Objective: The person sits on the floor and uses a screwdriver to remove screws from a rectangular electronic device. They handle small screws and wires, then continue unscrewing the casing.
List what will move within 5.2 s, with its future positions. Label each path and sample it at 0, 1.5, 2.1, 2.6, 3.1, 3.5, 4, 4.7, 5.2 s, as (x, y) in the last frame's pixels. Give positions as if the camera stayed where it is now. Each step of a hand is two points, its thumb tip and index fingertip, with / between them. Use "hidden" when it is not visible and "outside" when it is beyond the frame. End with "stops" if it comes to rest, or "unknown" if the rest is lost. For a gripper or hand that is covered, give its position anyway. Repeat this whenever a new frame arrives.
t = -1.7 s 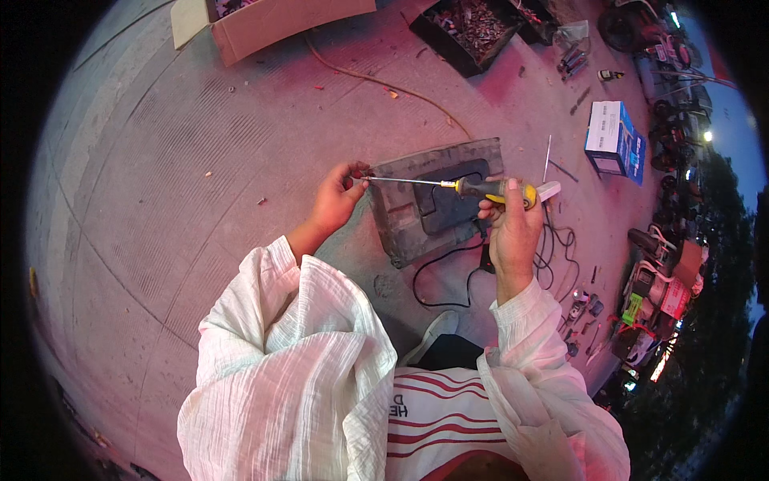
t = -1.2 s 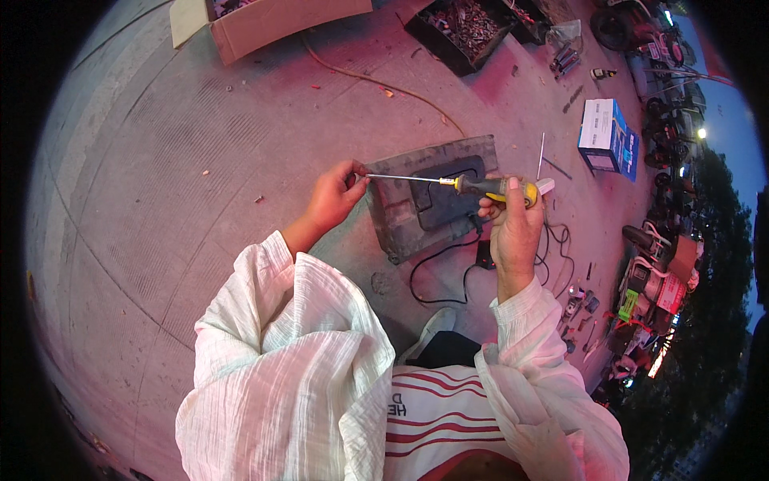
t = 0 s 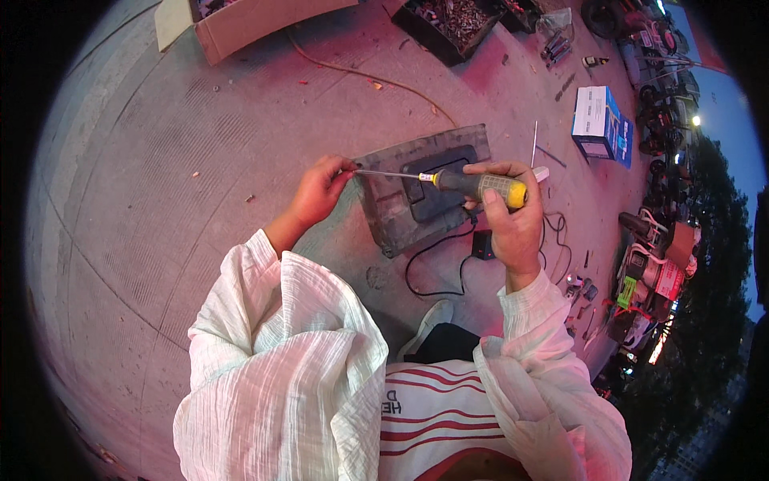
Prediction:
yellow and gray screwdriver: (454, 182) (434, 175) (412, 165) (401, 163) (385, 161) (424, 177) (419, 184) (414, 180) (409, 179)
left hand: (348, 175)/(351, 169) (357, 170)/(360, 165) (333, 176)/(335, 176) (311, 163)/(324, 163) (296, 160)/(308, 163) (316, 160)/(322, 156) (351, 166)/(352, 170) (355, 165)/(358, 165) (358, 164)/(361, 164)
right hand: (487, 191)/(494, 168) (447, 190)/(450, 158) (425, 182)/(423, 151) (392, 188)/(408, 158) (380, 197)/(393, 163) (418, 186)/(429, 162) (433, 199)/(442, 173) (438, 194)/(444, 169) (433, 194)/(443, 165)

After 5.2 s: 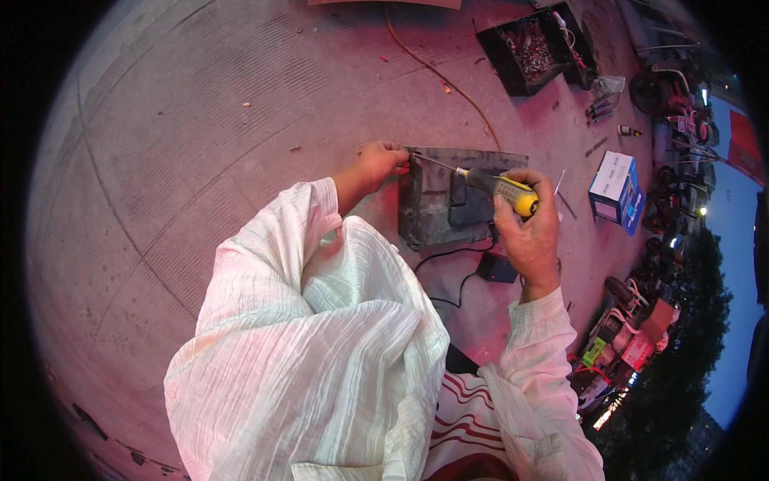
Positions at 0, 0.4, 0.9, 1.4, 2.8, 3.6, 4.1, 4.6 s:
right hand: (498, 201)/(514, 179) (494, 200)/(512, 173) (496, 187)/(514, 163) stops

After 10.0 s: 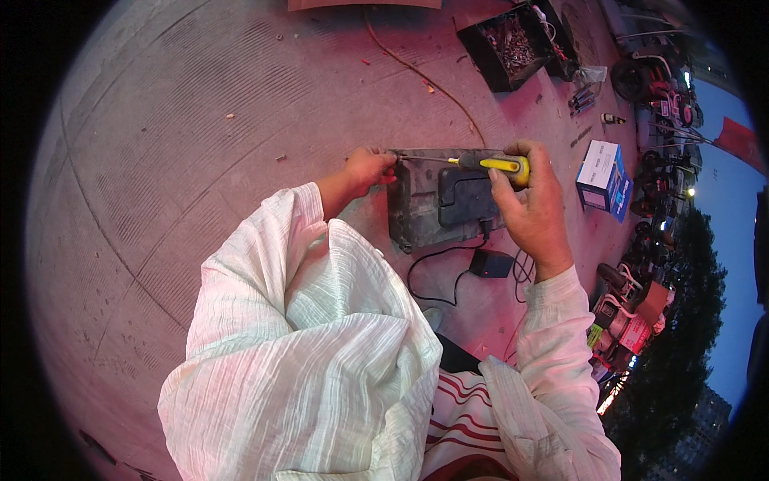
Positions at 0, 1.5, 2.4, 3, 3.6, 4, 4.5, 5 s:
yellow and gray screwdriver: (471, 162) (471, 161) (469, 162) (468, 161) (493, 162) (483, 155) (469, 145) (485, 160)
left hand: (396, 157)/(395, 160) (395, 157)/(395, 159) (395, 158)/(397, 160) (395, 158)/(396, 159) (397, 149)/(402, 157) (371, 133)/(375, 143) (370, 145)/(373, 152) (371, 155)/(374, 161)
right hand: (498, 174)/(515, 149) (490, 169)/(518, 158) (495, 173)/(513, 148) (496, 167)/(513, 146) (490, 169)/(510, 154) (466, 161)/(486, 140) (462, 156)/(484, 136) (471, 152)/(487, 134)

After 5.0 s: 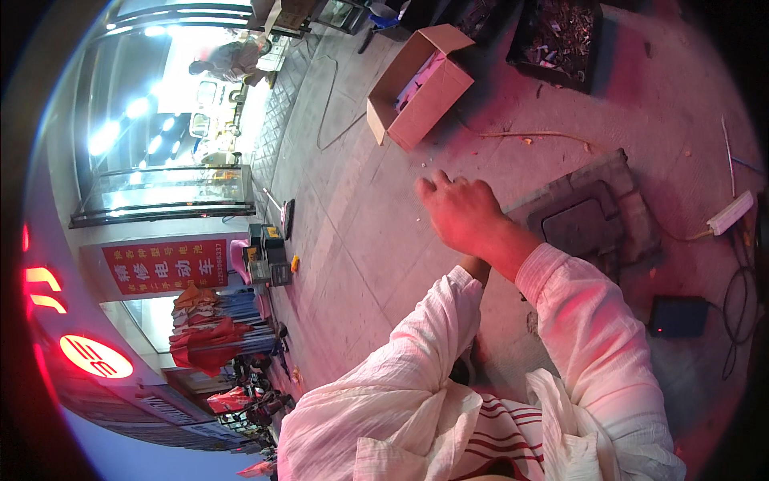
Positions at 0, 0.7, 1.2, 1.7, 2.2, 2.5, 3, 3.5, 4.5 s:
yellow and gray screwdriver: (438, 207) (457, 212) (446, 210) (469, 210) (456, 211) (458, 211) (464, 210) (454, 209) (453, 209)
right hand: (438, 206)/(434, 189) (457, 220)/(453, 201) (447, 214)/(444, 191) (462, 207)/(465, 188) (446, 208)/(447, 188) (447, 208)/(450, 187) (453, 205)/(456, 181) (441, 204)/(445, 183) (443, 203)/(438, 181)

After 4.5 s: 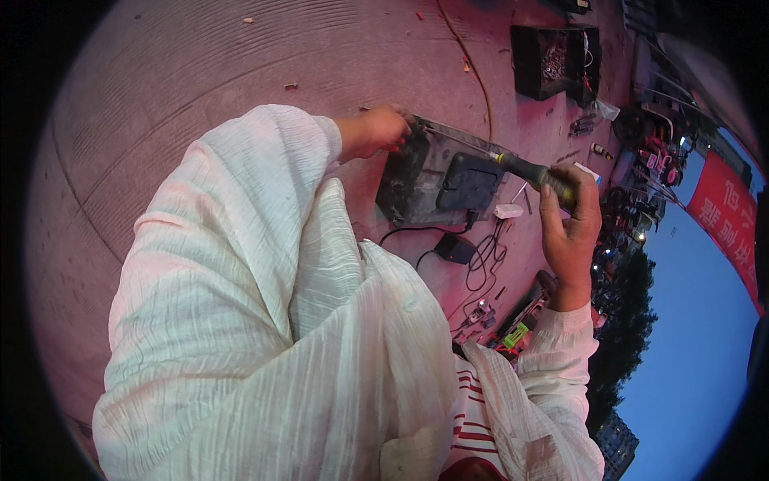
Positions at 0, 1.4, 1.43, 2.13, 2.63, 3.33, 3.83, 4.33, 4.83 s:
yellow and gray screwdriver: (511, 164) (526, 180) (522, 178) (520, 171) (521, 170) (555, 135) (550, 139) (553, 133) (557, 160)
dark rectangular battery case: (446, 176) (446, 176) (446, 176) (446, 176) (440, 171) (471, 169) (478, 171) (484, 174) (494, 173)
left hand: (412, 131)/(416, 125) (370, 124)/(373, 127) (369, 126)/(372, 130) (407, 175)/(391, 178) (404, 218)/(387, 222) (409, 168)/(387, 149) (405, 162)/(389, 150) (404, 161)/(389, 150) (358, 118)/(366, 107)
right hand: (550, 187)/(565, 165) (538, 196)/(554, 178) (535, 200)/(550, 180) (538, 182)/(548, 176) (535, 182)/(547, 179) (578, 140)/(582, 139) (578, 147)/(577, 159) (569, 142)/(577, 134) (583, 185)/(582, 179)

